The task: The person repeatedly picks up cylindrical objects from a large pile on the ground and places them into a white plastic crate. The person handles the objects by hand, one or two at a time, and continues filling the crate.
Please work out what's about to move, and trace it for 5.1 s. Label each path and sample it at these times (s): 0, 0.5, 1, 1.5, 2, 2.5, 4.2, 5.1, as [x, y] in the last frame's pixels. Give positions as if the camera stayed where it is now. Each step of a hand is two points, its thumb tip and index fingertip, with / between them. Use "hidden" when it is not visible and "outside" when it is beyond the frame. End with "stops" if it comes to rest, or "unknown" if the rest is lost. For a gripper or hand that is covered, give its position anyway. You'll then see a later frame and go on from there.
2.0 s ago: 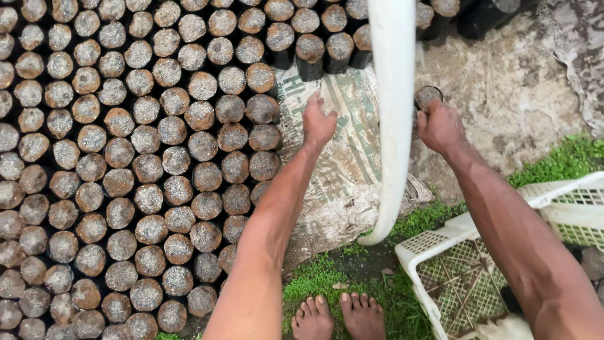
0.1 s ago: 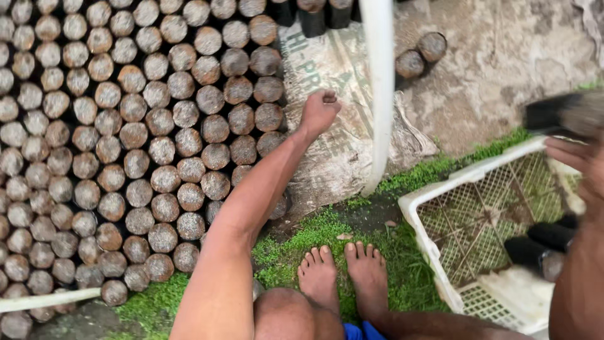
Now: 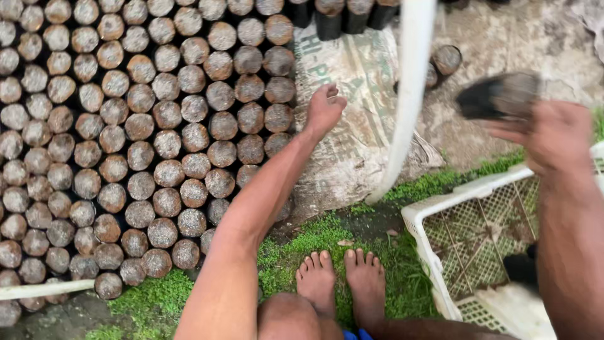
soil-filled black planting bag: [446, 60] [446, 60] [446, 60] [446, 60] [446, 60] hidden [459, 149] [264, 195]
soil-filled black planting bag: [427, 76] [427, 76] [427, 76] [427, 76] [427, 76] [400, 75] [444, 187] [263, 228]
soil-filled black planting bag: [500, 96] [311, 3] [297, 6] [299, 15] hidden hidden hidden hidden
soil-filled black planting bag: hidden [267, 196] [267, 196] [267, 196] [267, 196] [261, 205] [313, 157] [307, 159]
left hand: [342, 99]/[333, 84] [270, 31]/[266, 15] [282, 35]/[293, 3] [291, 33]/[297, 12] [291, 63]/[288, 46] [267, 182]/[254, 193] [313, 166]/[318, 177] [263, 233]/[273, 231]
right hand: [539, 109]/[519, 121] [325, 4]/[319, 17] [311, 21]/[317, 21] [297, 59]/[308, 9] [401, 78]/[386, 98] [428, 74]/[414, 77] [460, 195]/[466, 185] [262, 221]/[265, 216]

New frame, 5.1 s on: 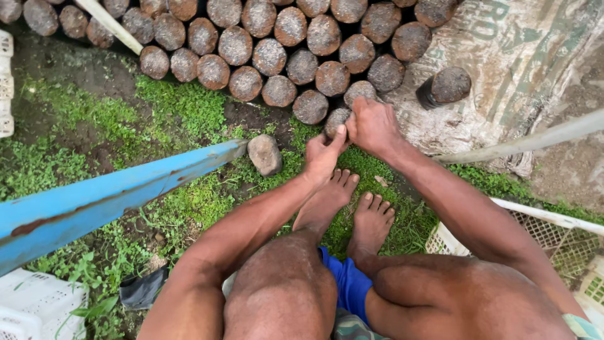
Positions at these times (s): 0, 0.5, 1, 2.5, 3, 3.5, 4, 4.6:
soil-filled black planting bag: [339, 124] [338, 121] [343, 125] [358, 117] stops
soil-filled black planting bag: [446, 87] [446, 87] [446, 87] [450, 90] outside outside outside outside
left hand: [342, 128]/[346, 133] [342, 120]/[334, 137] [335, 125]/[332, 145] [437, 108]/[417, 115] outside outside outside [489, 276]/[479, 248]
right hand: [354, 116]/[360, 112] [380, 123]/[357, 92] [354, 137]/[355, 151] [463, 97]/[447, 106] outside/[526, 2] outside [512, 10]/[490, 19] [558, 293]/[543, 293]

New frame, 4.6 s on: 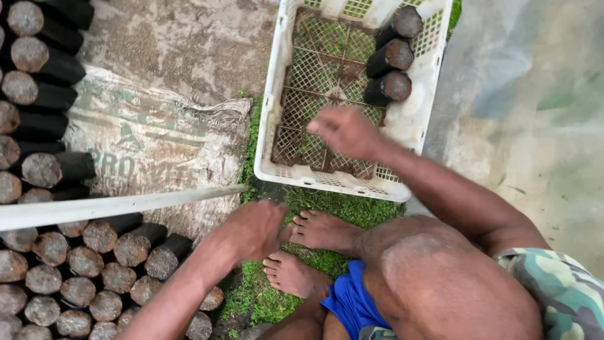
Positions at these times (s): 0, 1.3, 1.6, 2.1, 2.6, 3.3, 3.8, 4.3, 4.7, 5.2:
soil-filled black planting bag: [389, 88] [328, 109] [224, 147] [129, 182] [106, 212] [102, 189] stops
soil-filled black planting bag: [391, 58] [318, 60] [185, 107] [90, 159] [61, 195] [54, 172] stops
soil-filled black planting bag: [400, 26] [400, 26] [400, 26] [400, 26] [400, 26] [400, 26] [385, 28] [292, 9] [155, 177] [130, 205]
left hand: [292, 227]/[274, 226] [220, 228]/[220, 228] [151, 275]/[158, 275] [140, 239]/[136, 236] [97, 224]/[119, 214] [141, 167]/[171, 159] [178, 165]/[203, 164] [167, 197]/[183, 195] [154, 219]/[179, 211] [117, 218]/[153, 202]
right hand: [316, 130]/[322, 132] [329, 94]/[335, 88] [188, 145]/[176, 131] [84, 187]/[82, 177] [78, 216]/[66, 215] [244, 54]/[245, 60] [381, 24]/[384, 28] [292, 21]/[285, 27] [142, 174]/[154, 178] [118, 210]/[139, 205]

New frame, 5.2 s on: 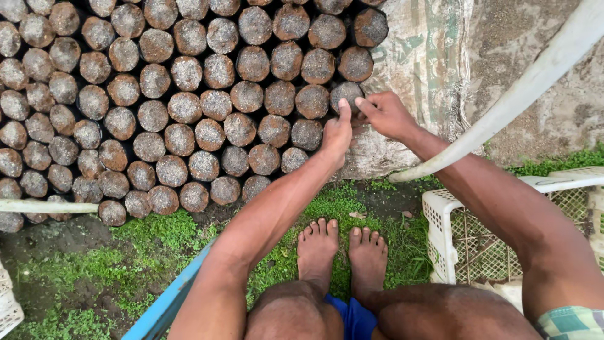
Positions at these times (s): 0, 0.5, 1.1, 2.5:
white plastic crate: [514, 241] [514, 241] [514, 241] [532, 261]
left hand: [345, 101]/[360, 120] [353, 108]/[359, 131] [453, 255]/[435, 232] [538, 232]/[531, 215]
right hand: [357, 101]/[363, 116] [403, 94]/[395, 112] [540, 337]/outside outside

